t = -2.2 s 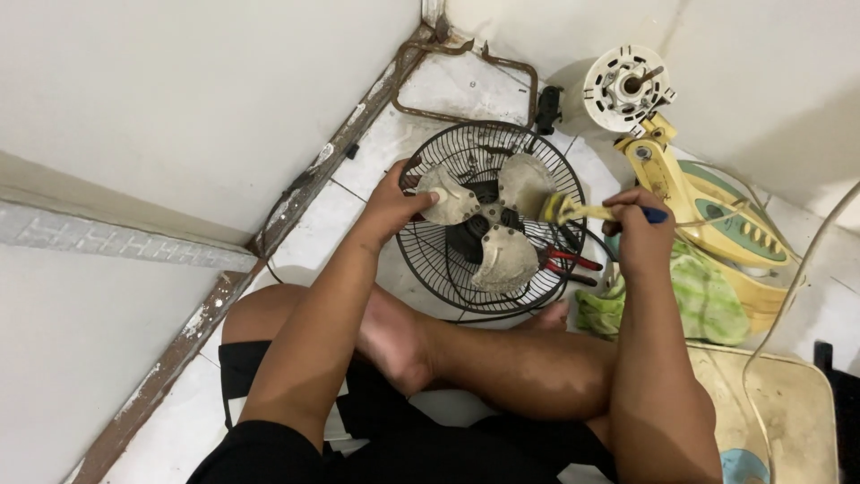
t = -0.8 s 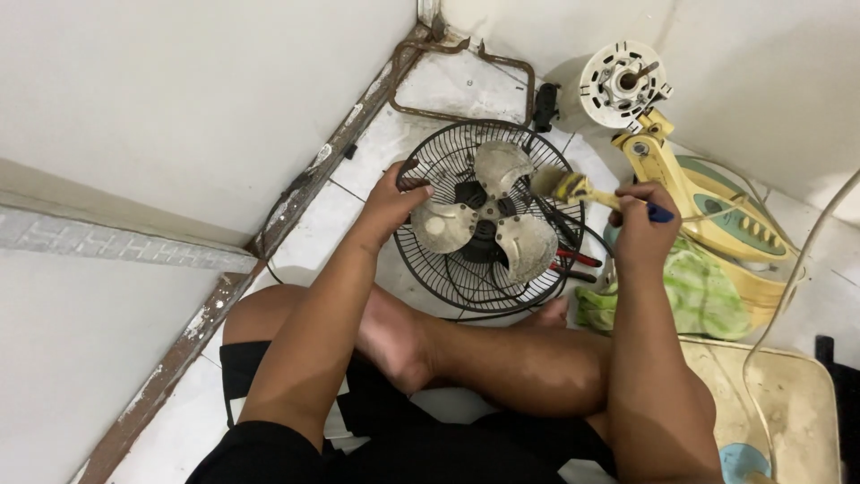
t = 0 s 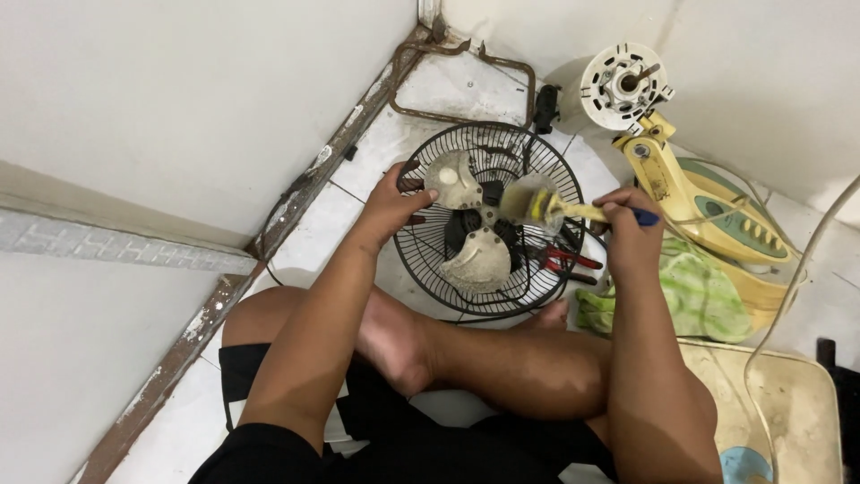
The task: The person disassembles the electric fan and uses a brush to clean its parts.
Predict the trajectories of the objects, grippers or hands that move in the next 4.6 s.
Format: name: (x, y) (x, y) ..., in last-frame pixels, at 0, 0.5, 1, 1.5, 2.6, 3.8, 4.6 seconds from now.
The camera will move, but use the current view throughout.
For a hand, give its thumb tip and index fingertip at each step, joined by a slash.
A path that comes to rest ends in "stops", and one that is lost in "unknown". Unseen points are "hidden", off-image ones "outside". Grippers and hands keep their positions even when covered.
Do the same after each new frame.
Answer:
yellow paintbrush with blue tip: (575, 210) (584, 211) (579, 200) (586, 174) (589, 202) (577, 196) (568, 201)
right hand: (612, 205)/(605, 204) (615, 204)/(606, 202) (599, 209)/(598, 200) (598, 195)/(603, 183) (596, 196)/(598, 195) (598, 183)/(589, 188) (590, 188)/(591, 192)

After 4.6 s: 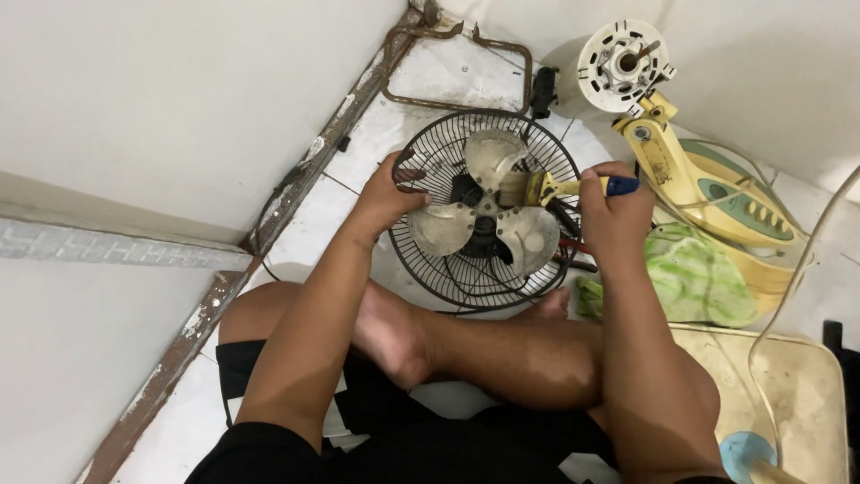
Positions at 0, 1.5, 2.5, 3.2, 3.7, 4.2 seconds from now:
right hand: (589, 174)/(591, 179) (589, 170)/(594, 173) (598, 166)/(605, 173) (579, 170)/(587, 180) (584, 171)/(594, 175) (578, 192)/(582, 193)

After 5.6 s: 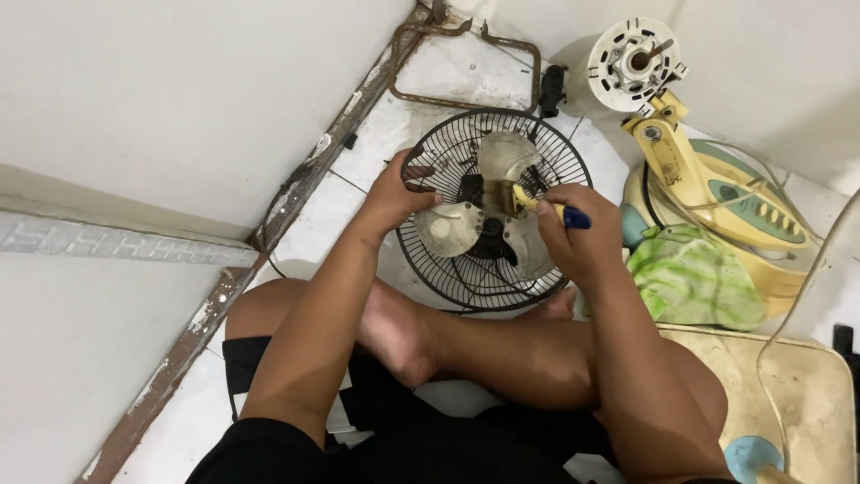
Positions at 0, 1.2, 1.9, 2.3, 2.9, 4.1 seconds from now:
yellow paintbrush with blue tip: (535, 206) (526, 247) (527, 255) (528, 258) (548, 253) (535, 263)
left hand: (440, 200)/(424, 152) (438, 200)/(414, 161) (409, 201)/(395, 165) (410, 196)/(398, 169) (408, 197)/(399, 169) (403, 197)/(392, 167)
right hand: (540, 205)/(544, 201) (528, 266)/(531, 250) (531, 264)/(532, 251) (532, 266)/(534, 257) (552, 265)/(551, 255) (532, 271)/(540, 261)

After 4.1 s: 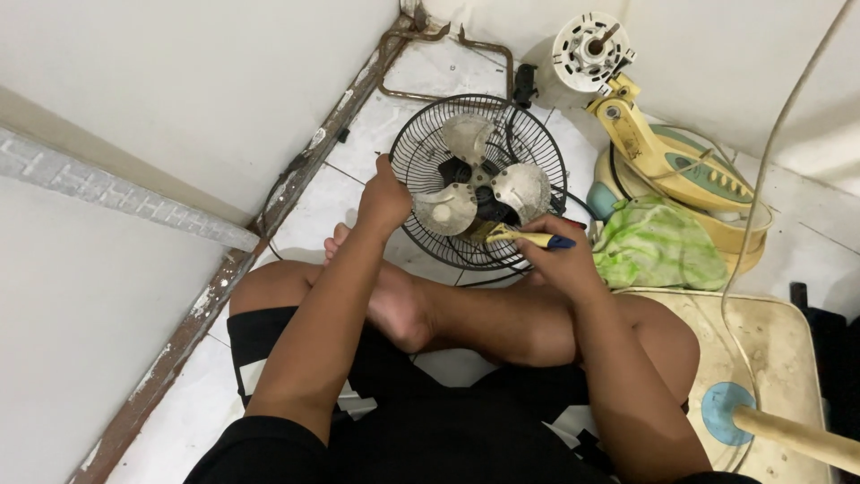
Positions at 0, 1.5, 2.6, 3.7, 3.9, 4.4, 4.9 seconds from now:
yellow paintbrush with blue tip: (520, 237) (524, 224) (532, 221) (532, 215) (524, 232) (531, 230) (532, 224)
right hand: (518, 243)/(524, 235) (518, 233)/(530, 224) (527, 227)/(540, 219) (525, 223)/(539, 215) (521, 236)/(529, 228) (528, 233)/(536, 227) (528, 230)/(538, 221)

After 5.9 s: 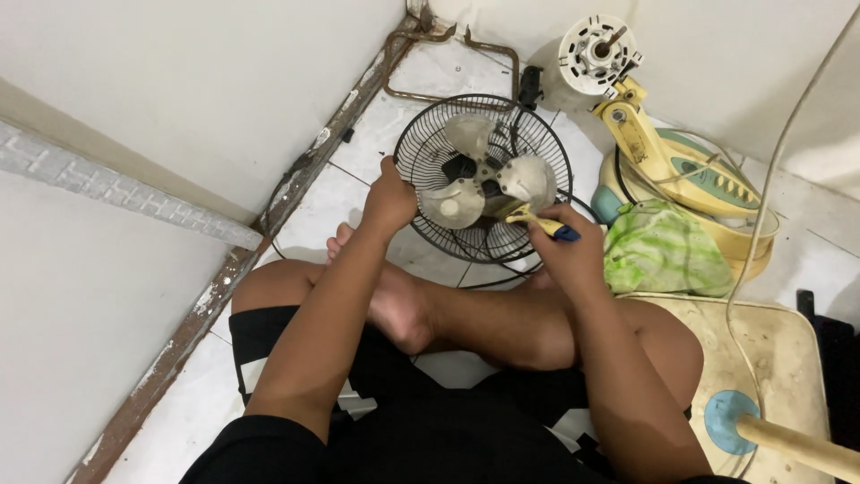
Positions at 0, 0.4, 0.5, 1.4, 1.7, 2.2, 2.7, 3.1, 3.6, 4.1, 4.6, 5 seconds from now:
black wire fan head with metal blades: (482, 179) (483, 182) (482, 180) (482, 185) (484, 188) (493, 198) (491, 200) stops
yellow paintbrush with blue tip: (533, 221) (527, 226) (539, 221) (560, 173) (565, 191) (572, 201) (513, 145) (473, 117) (476, 115) (472, 119) (481, 112) (482, 112)
left hand: (403, 185)/(393, 162) (403, 185)/(391, 157) (403, 185)/(390, 160) (412, 184)/(397, 158) (412, 183)/(398, 157) (443, 196)/(413, 151) (447, 202)/(416, 148) stops
right hand: (531, 225)/(541, 217) (522, 230)/(529, 224) (535, 226)/(544, 220) (561, 186)/(574, 176) (561, 194)/(572, 186) (574, 206)/(583, 201) (514, 135)/(538, 137) (461, 110)/(483, 108) (465, 108)/(487, 98) (459, 115)/(482, 107) (468, 106)/(491, 103) (474, 120)/(496, 111)

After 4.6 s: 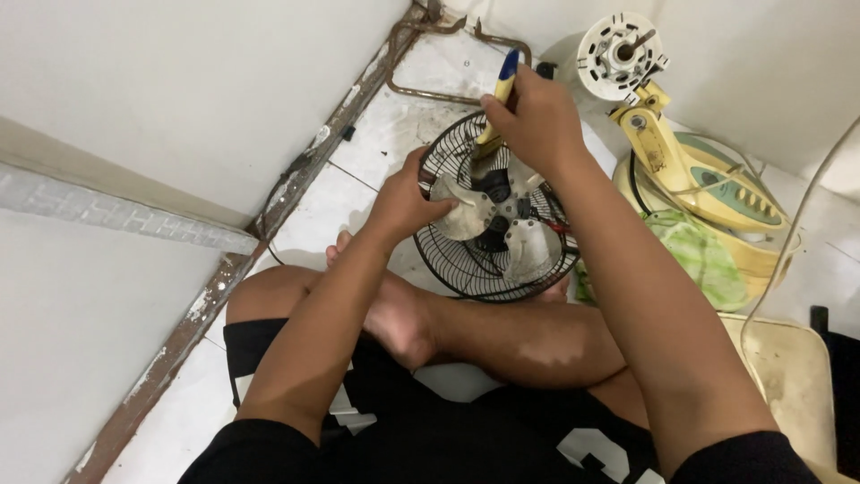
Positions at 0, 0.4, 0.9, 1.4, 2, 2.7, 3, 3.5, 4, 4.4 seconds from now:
yellow paintbrush with blue tip: (497, 108) (499, 108) (498, 118) (499, 119) (579, 188) (576, 166) (582, 163) (580, 165) (564, 182) (580, 168)
right hand: (484, 101)/(509, 98) (490, 115)/(513, 106) (484, 116)/(512, 115) (487, 116)/(511, 114) (605, 180)/(604, 180) (587, 178)/(582, 172) (597, 171)/(592, 163) (591, 180)/(592, 170) (581, 190)/(576, 179) (596, 186)/(594, 174)

